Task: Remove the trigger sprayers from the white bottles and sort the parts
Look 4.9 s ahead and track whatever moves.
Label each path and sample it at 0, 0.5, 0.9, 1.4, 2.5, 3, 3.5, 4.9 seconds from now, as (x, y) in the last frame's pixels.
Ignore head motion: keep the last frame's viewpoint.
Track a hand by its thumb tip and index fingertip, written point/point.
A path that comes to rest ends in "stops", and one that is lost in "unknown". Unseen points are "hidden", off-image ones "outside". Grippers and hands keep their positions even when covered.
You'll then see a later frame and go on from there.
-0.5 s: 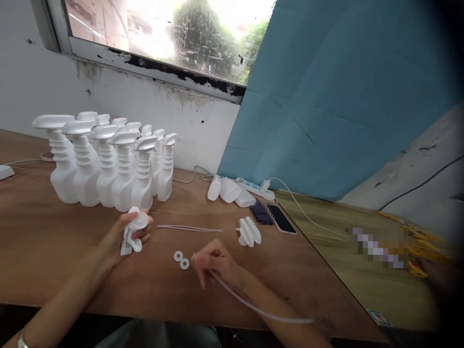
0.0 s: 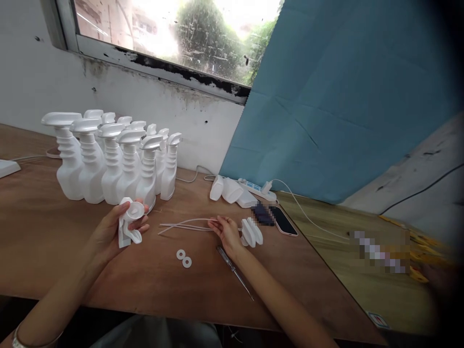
white plastic bottle: (246, 198) (245, 194) (239, 189) (241, 187) (238, 188) (242, 196) hidden (238, 187)
white trigger sprayer head: (130, 221) (166, 214) (186, 210) stops
translucent dip tube: (187, 221) (201, 239) stops
left hand: (134, 205)/(139, 206) (176, 204)/(176, 200) (196, 201)/(194, 200) (194, 204)/(192, 203) stops
right hand: (216, 214)/(221, 217) (239, 194)/(247, 187) (231, 197)/(236, 183) (236, 199)/(238, 180) (230, 202)/(239, 179) (245, 195)/(255, 188) unknown

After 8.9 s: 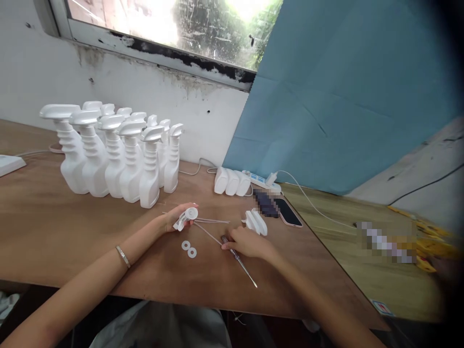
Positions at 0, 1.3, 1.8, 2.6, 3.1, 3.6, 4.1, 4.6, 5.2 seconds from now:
white trigger sprayer head: (186, 217) (184, 215) (184, 216) (177, 221) (175, 226) (174, 227) (174, 230) (176, 224) (187, 200)
clear-handled screwdriver: (236, 256) (209, 230) (215, 220) (214, 219) (213, 222) (207, 230) (209, 223) (207, 220) (189, 233)
left hand: (197, 206)/(194, 215) (193, 201)/(191, 210) (193, 202)/(191, 210) (191, 214)/(184, 220) (188, 221)/(185, 227) (188, 223)/(184, 228) (188, 225)/(185, 231) (191, 217)/(187, 222) (193, 203)/(190, 197)
right hand: (224, 246)/(233, 246) (207, 232)/(208, 233) (213, 220)/(217, 223) (211, 219)/(218, 221) (209, 225)/(217, 225) (207, 233)/(211, 234) (209, 224)/(215, 223) (207, 220)/(212, 217) (192, 236)/(195, 233)

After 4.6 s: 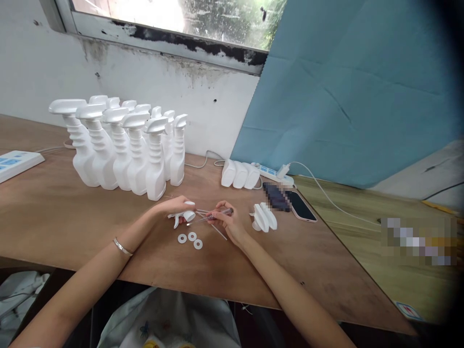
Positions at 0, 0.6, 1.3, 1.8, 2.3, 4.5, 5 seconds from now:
white trigger sprayer head: (183, 217) (193, 193) (254, 208) (254, 221) (256, 214) stops
clear-handled screwdriver: (214, 213) (196, 225) (195, 229) stops
white plastic bottle: (178, 159) (178, 159) (178, 159) (178, 159) (178, 159) (177, 162) (221, 187)
white trigger sprayer head: (180, 121) (180, 121) (180, 121) (180, 121) (180, 121) (183, 123) (284, 166)
left hand: (196, 210)/(193, 215) (199, 196)/(196, 190) (258, 219)/(257, 220) (252, 218)/(260, 212) (203, 218)/(205, 206) (249, 275)/(267, 264) (203, 205)/(206, 183)
right hand: (213, 213)/(218, 210) (198, 229)/(201, 226) (259, 234)/(266, 207) (256, 234)/(263, 207) (249, 223)/(245, 212) (179, 135)/(185, 136) (273, 155)/(267, 163)

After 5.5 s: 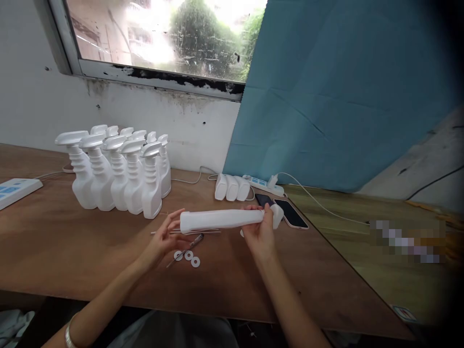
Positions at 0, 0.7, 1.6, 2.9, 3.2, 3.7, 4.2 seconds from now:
white plastic bottle: (216, 219) (191, 264) (198, 197) (213, 183) stops
white trigger sprayer head: (276, 215) (308, 233) (333, 241) (296, 219) (244, 207) (187, 237) (189, 211)
translucent dip tube: hidden (275, 234) (254, 232) (235, 256) (263, 272) (244, 287) (233, 260)
left hand: (185, 235)/(186, 212) (176, 239)/(177, 247) (207, 203)/(200, 191) (219, 196)/(211, 171) (218, 212)/(218, 188) (189, 252)/(200, 229) (189, 219)/(195, 208)
right hand: (267, 202)/(262, 208) (314, 230)/(286, 225) (345, 244)/(311, 236) (285, 228)/(281, 225) (249, 217)/(245, 228) (190, 237)/(200, 255) (191, 218)/(192, 228)

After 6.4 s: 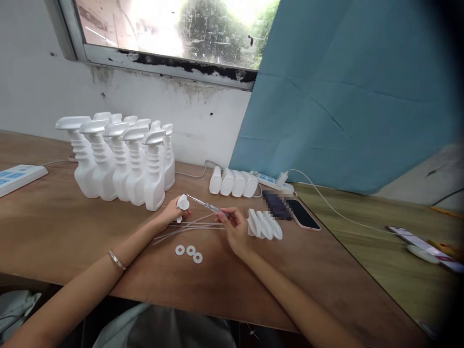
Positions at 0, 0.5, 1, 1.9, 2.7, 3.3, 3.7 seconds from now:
clear-handled screwdriver: (208, 206) (208, 216) (200, 231) (200, 227) (209, 223) stops
left hand: (188, 215)/(187, 205) (187, 215)/(186, 205) (189, 219)/(188, 210) (183, 217)/(188, 211) (182, 219)/(187, 211) (180, 212)/(187, 206) (178, 213)/(186, 205)
right hand: (220, 213)/(222, 212) (213, 222)/(215, 221) (202, 238)/(199, 234) (202, 235)/(196, 235) (208, 225)/(207, 225) (206, 229)/(203, 229) (207, 226)/(206, 226)

